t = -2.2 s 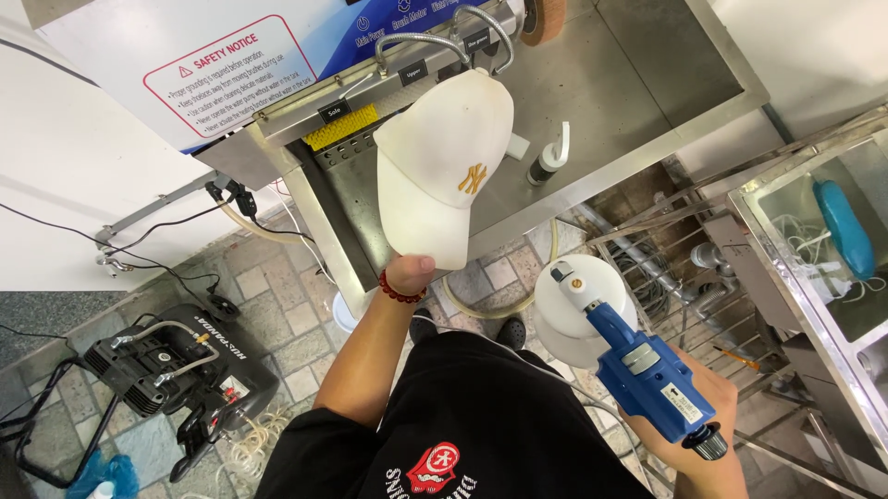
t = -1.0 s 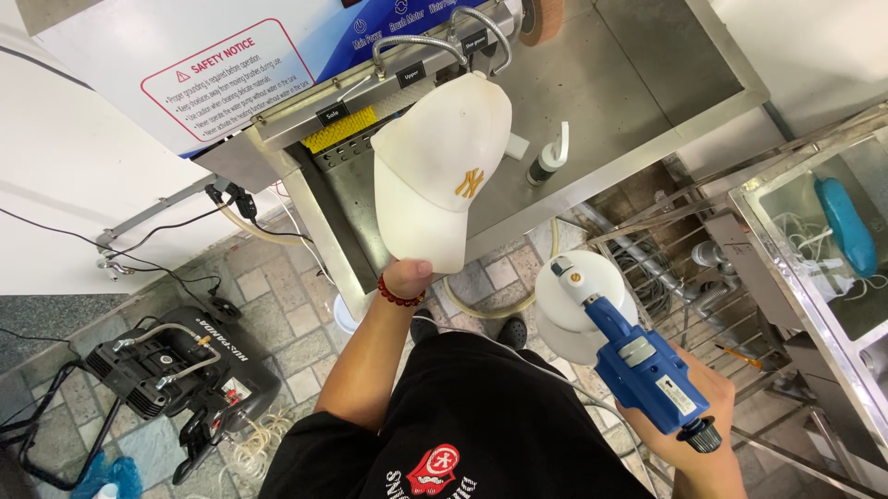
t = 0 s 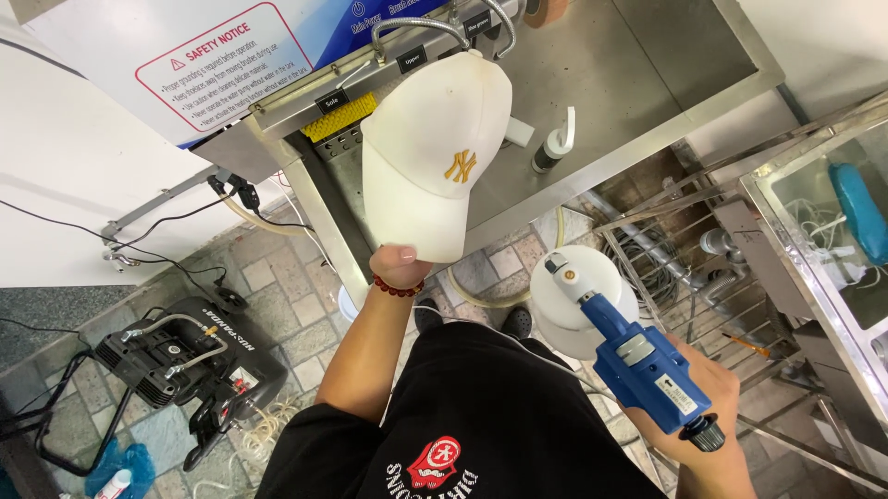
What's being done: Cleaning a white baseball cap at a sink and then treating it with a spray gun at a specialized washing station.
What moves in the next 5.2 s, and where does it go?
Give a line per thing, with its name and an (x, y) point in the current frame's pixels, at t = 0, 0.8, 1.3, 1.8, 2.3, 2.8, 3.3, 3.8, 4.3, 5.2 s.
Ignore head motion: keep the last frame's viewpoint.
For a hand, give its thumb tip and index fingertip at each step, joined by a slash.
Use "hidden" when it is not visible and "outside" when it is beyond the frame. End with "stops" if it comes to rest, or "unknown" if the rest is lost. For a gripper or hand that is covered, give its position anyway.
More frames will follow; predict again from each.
blue spray gun with white bottle: (624, 342) (625, 340) (618, 346) (613, 365) (613, 376) (602, 378) (607, 365) (605, 362) (611, 359) (594, 355)
left hand: (410, 249)/(427, 196) (410, 252)/(430, 204) (371, 230)/(411, 170) (391, 261)/(429, 192) (410, 280)/(435, 202) (429, 288)/(448, 268) (428, 288)/(446, 267) (430, 288)/(449, 273) (424, 287)/(443, 262) (387, 236)/(408, 215)
right hand: (620, 383)/(631, 347) (619, 387)/(627, 353) (605, 391)/(621, 352) (577, 394)/(607, 359) (575, 403)/(607, 371) (572, 402)/(605, 369) (576, 385)/(603, 361) (576, 380)/(601, 359) (586, 384)/(613, 355) (581, 389)/(600, 363)

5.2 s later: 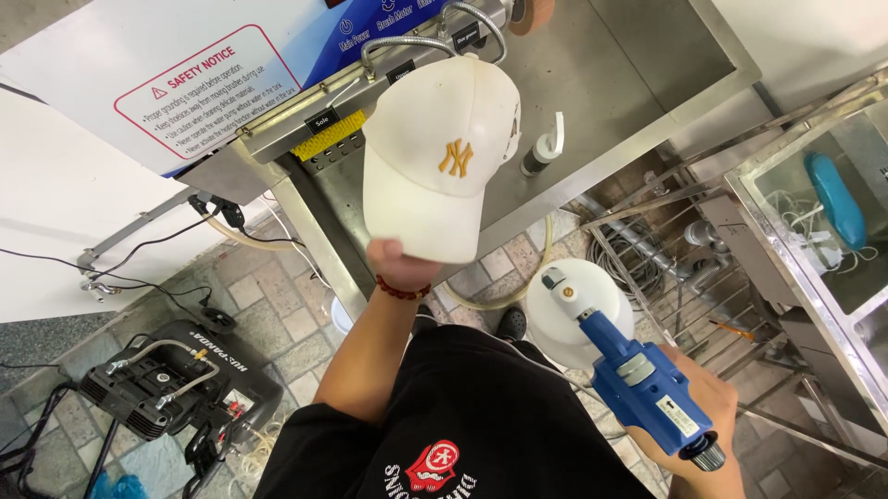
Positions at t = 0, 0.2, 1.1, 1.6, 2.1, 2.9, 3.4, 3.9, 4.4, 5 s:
white baseball cap: (437, 155) (439, 143) (429, 171) (430, 173) (429, 173) (430, 175) (432, 177) (428, 171) stops
blue spray gun with white bottle: (622, 358) (627, 364) (588, 338) (593, 329) (590, 326) (589, 323) (589, 319) (589, 314) (587, 313) (583, 309)
left hand: (399, 250)/(420, 228) (391, 213)/(412, 153) (403, 215)/(411, 179) (403, 218)/(411, 177) (404, 219)/(412, 178) (404, 221)/(412, 181) (405, 222)/(413, 183) (435, 238)/(439, 207) (452, 247)/(446, 216) (455, 250)/(445, 214)
right hand: (611, 393)/(628, 365) (622, 406)/(639, 371) (618, 392)/(624, 350) (618, 384)/(627, 339) (616, 384)/(624, 337) (617, 381)/(622, 335) (617, 380)/(625, 338) (618, 377)/(625, 335) (616, 374)/(624, 332) (614, 370)/(619, 328)

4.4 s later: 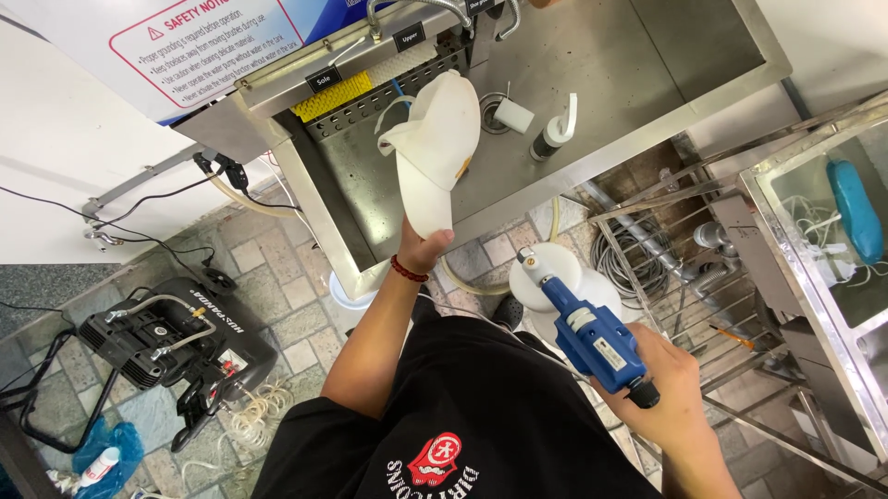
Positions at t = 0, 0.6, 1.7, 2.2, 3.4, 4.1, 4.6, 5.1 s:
white baseball cap: (434, 150) (433, 150) (413, 144) (411, 143) (417, 144) stops
left hand: (448, 233)/(446, 201) (451, 237)/(444, 199) (455, 216)/(441, 191) (454, 217)/(439, 188) (452, 225)/(439, 192) stops
right hand: (596, 379)/(609, 337) (594, 374)/(605, 334) (590, 383)/(602, 339) (588, 382)/(598, 337) (589, 374)/(602, 331) (590, 375)/(601, 334) (595, 379)/(606, 331) (597, 367)/(609, 318)

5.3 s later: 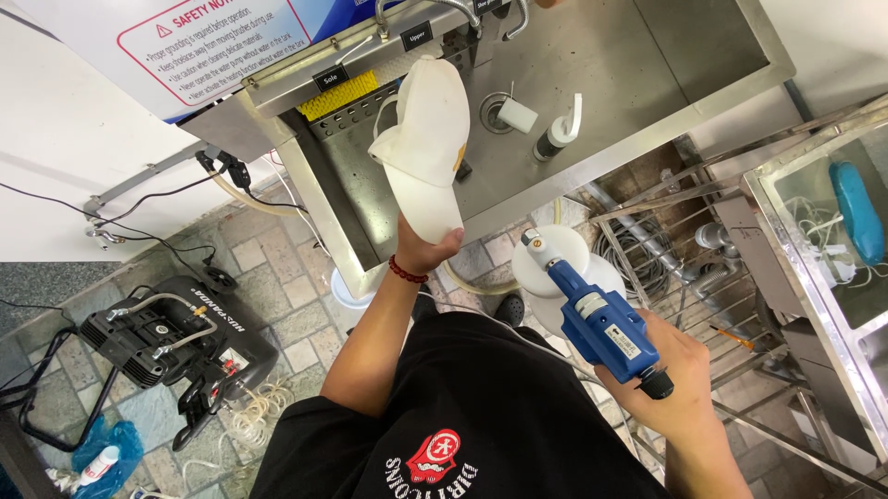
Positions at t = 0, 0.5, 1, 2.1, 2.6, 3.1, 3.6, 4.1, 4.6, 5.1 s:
white baseball cap: (423, 147) (426, 146) (424, 147) (425, 146) (417, 136) (429, 139) (435, 141) (434, 143) (439, 144) (450, 153)
blue spray gun with white bottle: (581, 301) (578, 308) (581, 302) (590, 301) (610, 299) (597, 324) (595, 324) (594, 322) (589, 319) (583, 315)
left hand: (458, 230)/(448, 196) (459, 231)/(446, 194) (459, 234)/(444, 194) (453, 233)/(440, 197) (381, 205)/(395, 159) (369, 199)/(393, 152) (371, 200)/(398, 152) (374, 202)/(399, 152) (371, 199)/(400, 152) (353, 187)/(401, 151)
right hand: (602, 366)/(613, 320) (600, 371)/(611, 326) (600, 370)/(611, 324) (609, 369)/(618, 325) (605, 361)/(613, 330) (591, 374)/(599, 342) (596, 372)/(601, 339) stops

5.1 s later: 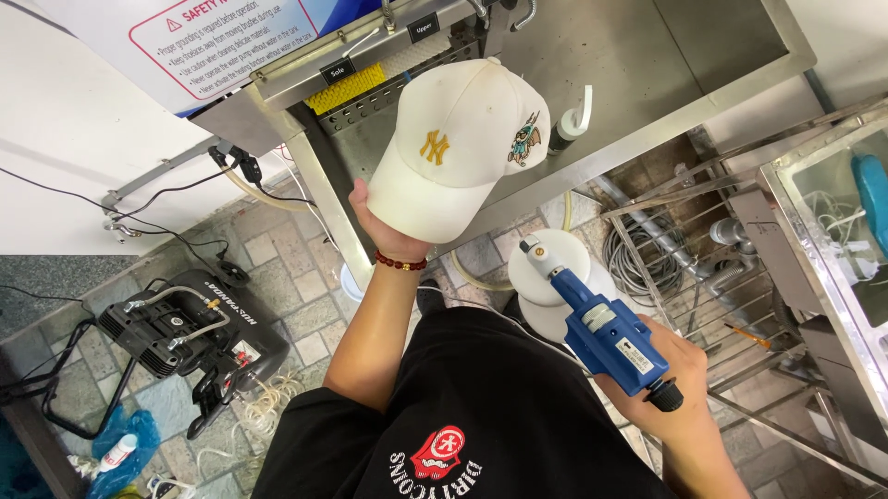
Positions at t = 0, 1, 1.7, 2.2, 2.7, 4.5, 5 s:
white baseball cap: (455, 147) (454, 145) (439, 139) (439, 139) (439, 139) outside outside
left hand: (358, 181)/(406, 145) (360, 180)/(407, 143) (390, 200)/(416, 156) (418, 212)/(438, 179) (431, 218)/(442, 181) (594, 73)/outside (572, 122)/(609, 50)

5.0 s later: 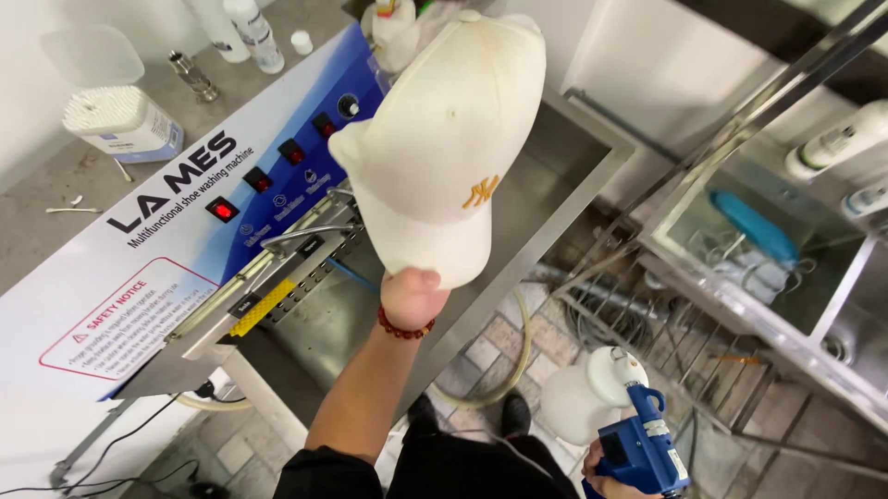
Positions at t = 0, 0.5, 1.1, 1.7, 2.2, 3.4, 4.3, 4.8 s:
white baseball cap: (443, 150) (389, 187) (413, 221) (398, 230) (394, 231) (387, 242) (405, 223) (407, 225)
blue spray gun with white bottle: hidden (555, 451) (541, 477) (549, 476) (548, 474) (548, 469) (552, 456) (553, 452)
left hand: (428, 278)/(431, 219) (412, 297)/(415, 263) (431, 313)/(433, 288) (427, 320)/(424, 295) (423, 323)/(422, 303) (409, 336)/(406, 296) (389, 297)/(400, 249) (391, 299)/(403, 253)

